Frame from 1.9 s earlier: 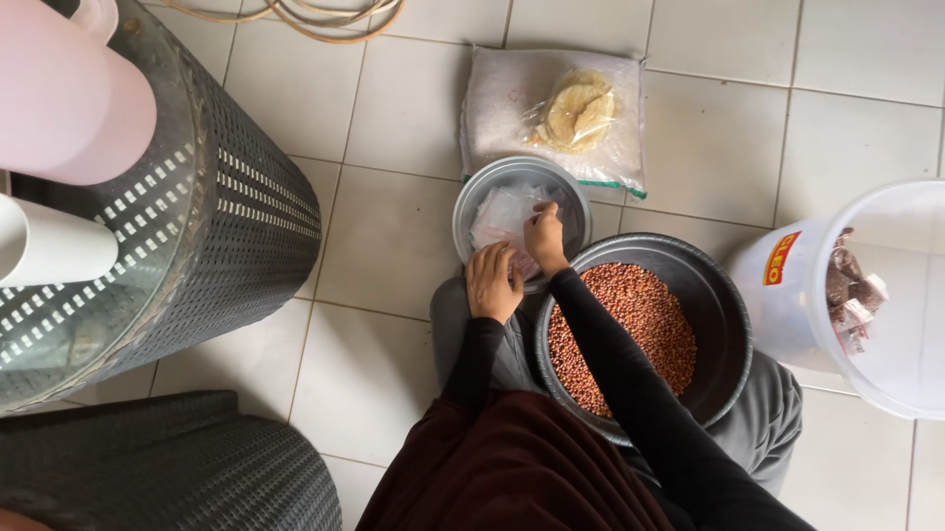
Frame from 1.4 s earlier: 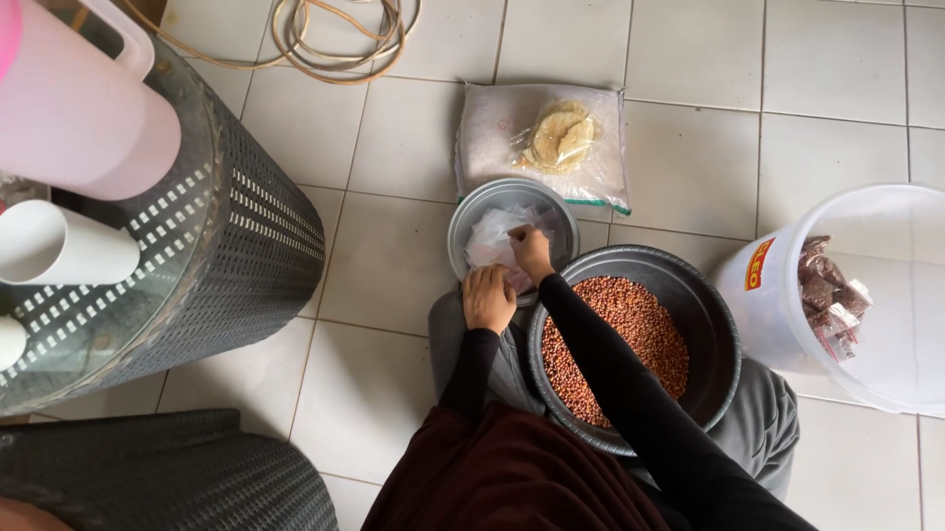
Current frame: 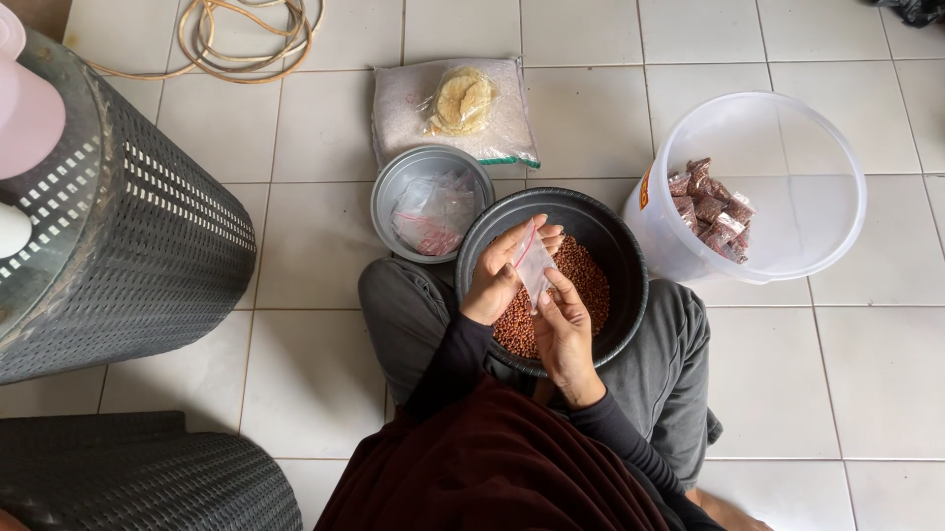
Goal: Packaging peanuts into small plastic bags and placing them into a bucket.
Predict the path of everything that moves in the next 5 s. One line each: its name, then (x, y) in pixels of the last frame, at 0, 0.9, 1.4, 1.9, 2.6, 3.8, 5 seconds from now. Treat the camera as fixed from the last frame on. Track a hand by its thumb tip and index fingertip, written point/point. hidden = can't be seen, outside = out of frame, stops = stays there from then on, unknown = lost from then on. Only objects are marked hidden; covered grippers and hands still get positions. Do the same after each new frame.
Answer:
small clear zip bag: (533, 265) (539, 248) (547, 255) (532, 257) (523, 281) stops
left hand: (509, 270)/(544, 216) (551, 272)/(543, 216) (546, 267)/(549, 227) (536, 267)/(532, 234) (531, 292)/(521, 257) stops
right hand: (542, 298)/(548, 274) (555, 283)/(569, 259) (539, 264)/(550, 267) (548, 265)/(547, 260) (545, 287)/(546, 283) stops

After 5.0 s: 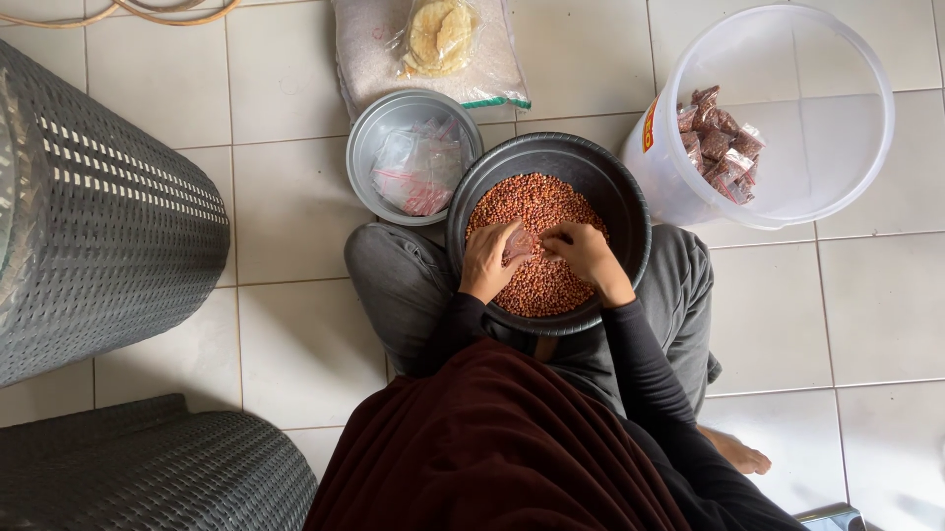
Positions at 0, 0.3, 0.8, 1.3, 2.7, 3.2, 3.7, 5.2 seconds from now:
small clear zip bag: (517, 243) (519, 246) (520, 242) (514, 220) (540, 258) (578, 266) (619, 268) (541, 263)
left hand: (532, 255)/(519, 219) (529, 255)/(519, 221) (533, 254)/(516, 220) (504, 210)/(526, 192) (527, 234)/(559, 230) (568, 235)/(614, 224) (610, 245)/(656, 233) (538, 243)/(555, 250)
right hand: (541, 243)/(539, 240) (538, 230)/(529, 222) (540, 277)/(553, 268) (562, 212)/(554, 212) (589, 227)/(584, 218) (612, 233)/(584, 223) (656, 209)/(644, 205) (563, 237)/(555, 235)

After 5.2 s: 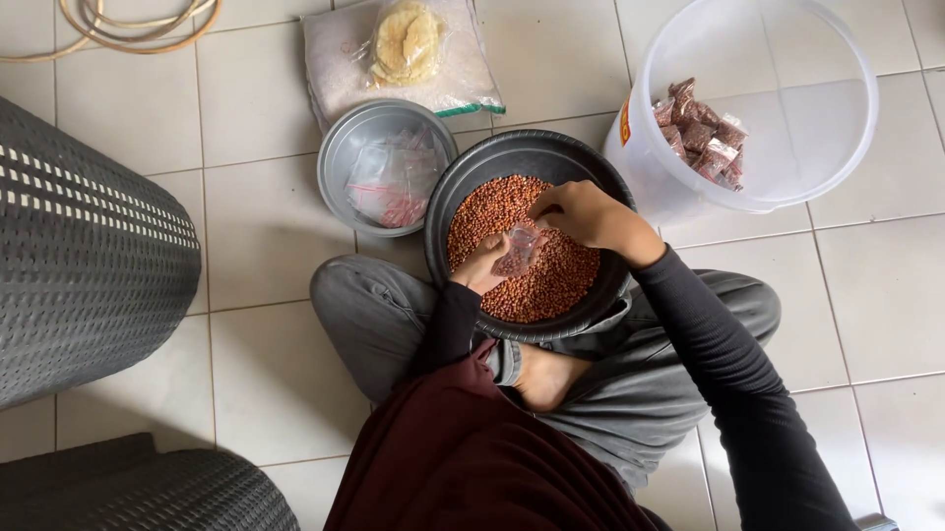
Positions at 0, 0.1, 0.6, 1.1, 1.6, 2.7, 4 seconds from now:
left hand: (511, 229)/(531, 237) (508, 232)/(531, 236) (494, 225)/(520, 223) (509, 240)/(532, 238) (495, 227)/(529, 231) (508, 236)/(530, 232) (540, 245)/(526, 241)
right hand: (535, 219)/(528, 218) (530, 216)/(521, 217) (512, 290)/(521, 280) (540, 226)/(534, 223) (537, 265)/(550, 253) (549, 224)/(544, 211) (546, 257)/(543, 250)

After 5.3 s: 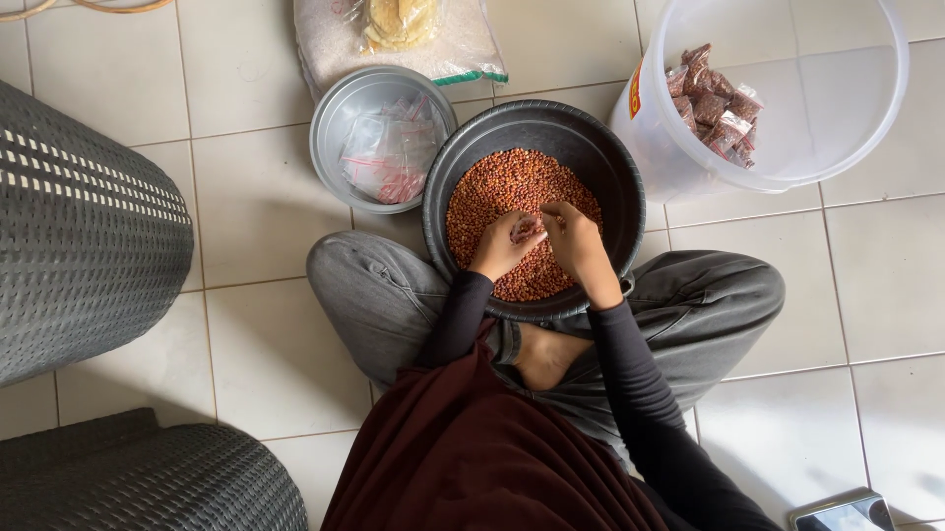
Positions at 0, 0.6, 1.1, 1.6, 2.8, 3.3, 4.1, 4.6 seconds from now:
small clear zip bag: (526, 230) (530, 237) (503, 228) (524, 247) (522, 242) (520, 227) (695, 141) (670, 116)
left hand: (541, 235)/(535, 222) (553, 218)/(555, 213) (516, 208)/(514, 196) (518, 228)/(517, 233) (512, 224)/(513, 226) (516, 215)/(515, 214) (781, 122)/(751, 111) (710, 59)/outside
right hand: (545, 217)/(541, 208) (542, 232)/(525, 223) (530, 233)/(522, 229) (536, 226)/(535, 229) (540, 224)/(537, 234) (514, 237)/(520, 226) (769, 130)/(762, 129) (824, 97)/(877, 55)

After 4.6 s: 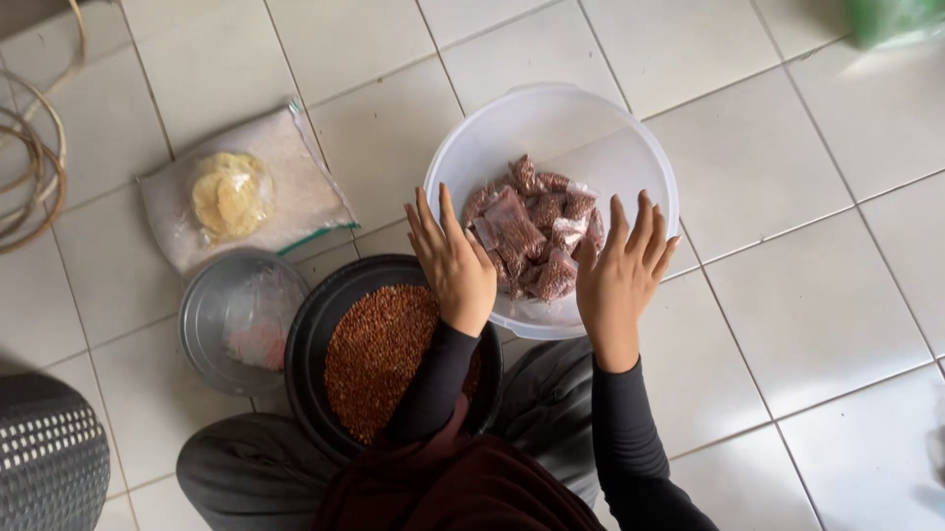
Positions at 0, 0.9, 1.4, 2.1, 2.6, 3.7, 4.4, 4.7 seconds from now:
small clear zip bag: hidden hidden hidden (270, 294) (156, 488) outside (282, 461) (314, 436)
translucent plastic bucket: (552, 211) (543, 220) (558, 237) stops
left hand: (463, 238)/(442, 185) (422, 288)/(402, 249) (204, 386)/(186, 370) (216, 369)/(211, 354) (161, 480)/(163, 481) (251, 520)/(317, 475) (313, 461)/(274, 438) (343, 440)/(304, 420)
right hand: (587, 243)/(616, 201) (572, 271)/(582, 248) (249, 340)/(233, 334) (282, 299)/(282, 292) (165, 494)/(159, 498) outside (354, 383)/(359, 367) (389, 393)/(397, 358)

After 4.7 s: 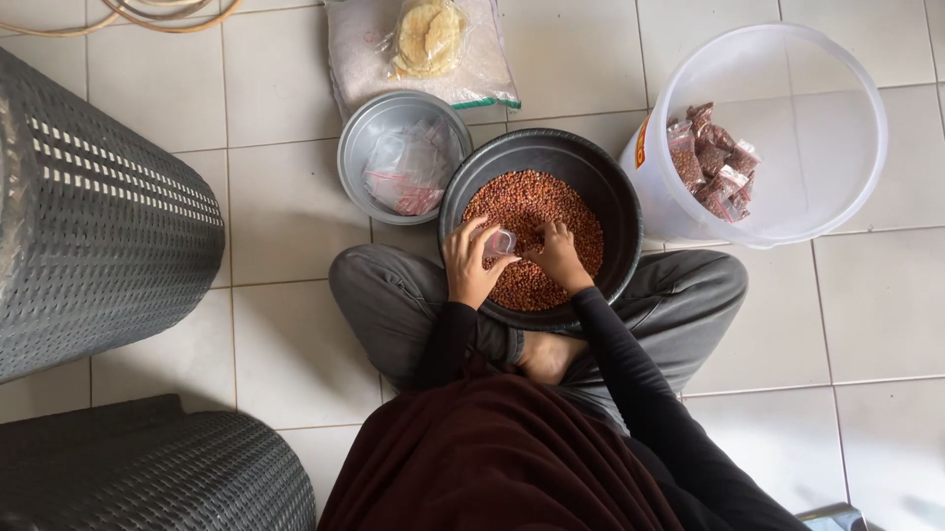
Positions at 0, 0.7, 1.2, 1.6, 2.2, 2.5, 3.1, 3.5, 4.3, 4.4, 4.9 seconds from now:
right hand: (522, 256)/(538, 229) (518, 231)/(507, 228) (526, 258)/(535, 242) (530, 241)/(523, 238) (530, 232)/(537, 216) (522, 254)/(534, 234) (525, 225)/(518, 223) (509, 227)/(503, 222) (533, 238)/(531, 240) (535, 232)/(529, 232) (515, 229)/(507, 222)

